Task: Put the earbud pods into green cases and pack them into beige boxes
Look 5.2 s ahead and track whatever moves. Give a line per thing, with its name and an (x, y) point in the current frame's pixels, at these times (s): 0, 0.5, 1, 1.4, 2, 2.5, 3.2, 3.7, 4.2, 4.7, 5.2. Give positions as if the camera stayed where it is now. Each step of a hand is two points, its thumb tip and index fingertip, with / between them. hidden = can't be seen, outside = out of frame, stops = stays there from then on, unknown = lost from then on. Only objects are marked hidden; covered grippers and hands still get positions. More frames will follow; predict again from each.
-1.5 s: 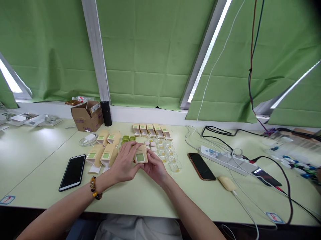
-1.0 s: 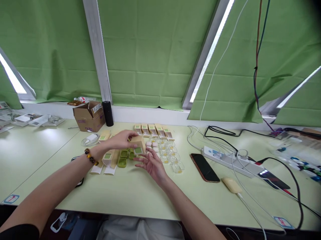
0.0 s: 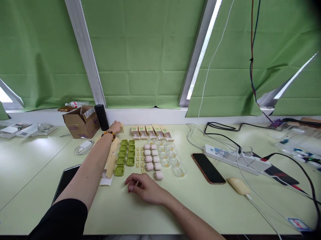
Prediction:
green case: (119, 171) (119, 171) (119, 171) (119, 171) (121, 170) (122, 172) (140, 160) stops
left hand: (123, 129)/(121, 126) (121, 128)/(122, 120) (120, 150)/(123, 148) (119, 169)/(118, 171) (114, 173)/(117, 174) (117, 172)/(118, 174) (135, 164)/(139, 164) (134, 164)/(137, 156) (135, 162)/(135, 154) (134, 161)/(134, 154) (134, 162)/(133, 158)
right hand: (130, 189)/(125, 187) (131, 190)/(125, 189) (131, 191)/(125, 190) (131, 189)/(126, 189) (131, 186)/(127, 186) (135, 177)/(132, 171) (142, 165)/(143, 154) (142, 164)/(146, 153) (143, 165)/(144, 152) (140, 166)/(140, 155) (143, 162)/(138, 155)

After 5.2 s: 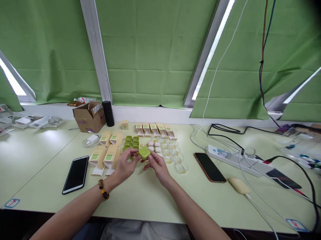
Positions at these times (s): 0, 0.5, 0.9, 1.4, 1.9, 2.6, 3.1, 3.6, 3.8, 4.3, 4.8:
green case: (144, 153) (146, 155) (143, 158) (135, 149) (135, 149) (136, 149) (140, 153) (142, 155) (142, 156) (143, 159) (143, 160)
left hand: (139, 155)/(138, 152) (142, 158)/(141, 149) (143, 163)/(144, 148) (139, 156)/(135, 143) (139, 155)/(134, 143) (139, 155)/(135, 144) (142, 158)/(139, 147) (144, 161)/(143, 149) (144, 161)/(144, 150) (146, 165)/(146, 153) (147, 167)/(147, 155)
right hand: (148, 155)/(143, 150) (145, 160)/(145, 150) (145, 164)/(142, 149) (148, 164)/(147, 164) (149, 165)/(147, 166) (155, 154)/(152, 156) (152, 156)/(149, 153) (149, 157)/(147, 155) (148, 159)/(145, 158) (149, 159)/(145, 159) (148, 160)/(144, 162)

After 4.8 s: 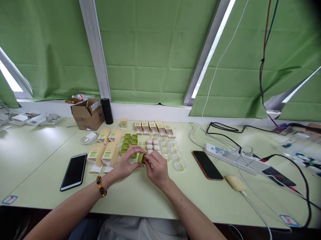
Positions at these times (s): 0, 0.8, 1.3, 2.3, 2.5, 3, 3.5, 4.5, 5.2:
green case: (141, 158) (141, 154) (142, 155) (144, 154) (144, 154) (144, 151) (142, 153) stops
left hand: (145, 164)/(145, 153) (144, 160)/(141, 143) (138, 152)/(138, 155) (138, 150)/(138, 155) (137, 149)/(137, 154) (136, 150)/(137, 150) (140, 157)/(143, 148) stops
right hand: (146, 157)/(143, 159) (145, 159)/(143, 147) (144, 159)/(143, 149) (144, 159)/(144, 149) (144, 159)/(145, 149) (145, 157)/(146, 147) (146, 159)/(145, 147) (147, 159)/(141, 153) (147, 158)/(141, 152)

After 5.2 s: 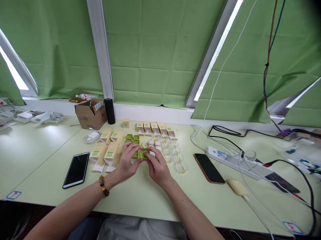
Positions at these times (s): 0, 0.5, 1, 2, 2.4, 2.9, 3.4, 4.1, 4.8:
green case: (143, 153) (144, 153) (144, 154) (146, 154) (145, 157) (146, 157) (145, 156) (136, 148) (136, 147)
small gold clip: hidden hidden hidden (146, 157) (144, 157) (144, 155) (143, 154) (136, 148) (136, 147)
left hand: (142, 157)/(143, 148) (142, 157)/(143, 148) (143, 157)/(143, 148) (141, 159)/(144, 146) (145, 161)/(146, 151) (148, 163)/(147, 150) (147, 162)/(146, 150) (141, 154)/(136, 143) (140, 153)/(134, 143)
right hand: (149, 159)/(143, 153) (149, 159)/(143, 153) (150, 160)/(142, 154) (151, 150)/(148, 159) (151, 149)/(148, 159) (151, 150)/(148, 161) (150, 151)/(148, 161) (158, 152)/(154, 151) (160, 167)/(156, 163)

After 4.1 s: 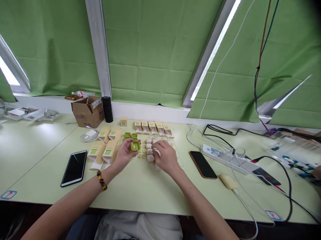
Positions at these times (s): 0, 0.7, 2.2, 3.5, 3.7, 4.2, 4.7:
pale pink earbud pod: hidden (156, 163) (146, 145) (142, 145) stops
right hand: (156, 150)/(152, 149) (157, 164)/(154, 160) (142, 149)/(145, 141) (142, 146)/(140, 143) stops

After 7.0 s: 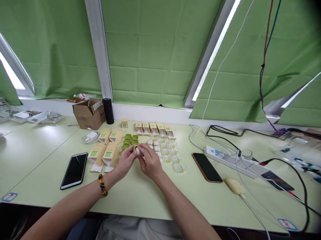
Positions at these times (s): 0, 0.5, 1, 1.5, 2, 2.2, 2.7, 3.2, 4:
green case: (136, 150) (135, 151) (135, 151) (135, 150) (138, 149) (137, 148) (133, 144) (138, 151) (146, 157)
small gold clip: hidden hidden hidden hidden hidden hidden hidden (137, 150) (144, 154)
pale pink earbud pod: (139, 151) (137, 151) (137, 151) (137, 151) (138, 148) (138, 147) (137, 144) (141, 151) (149, 162)
clear plastic lid: hidden hidden (166, 159) (166, 159) (166, 159) (166, 159) (166, 160) (166, 160) (150, 164)
left hand: (139, 150)/(141, 146) (140, 153)/(141, 144) (139, 150)/(141, 147) (138, 150)/(141, 146) (135, 147)/(139, 145) (135, 148)/(139, 143) (136, 148)/(132, 139) (142, 157)/(141, 146) (145, 164)/(147, 149)
right hand: (140, 155)/(136, 146) (139, 155)/(136, 145) (139, 155)/(137, 144) (139, 154)/(137, 144) (140, 152)/(140, 142) (142, 152)/(139, 143) (154, 154)/(151, 148) (162, 163)/(162, 154) (152, 150)/(146, 150)

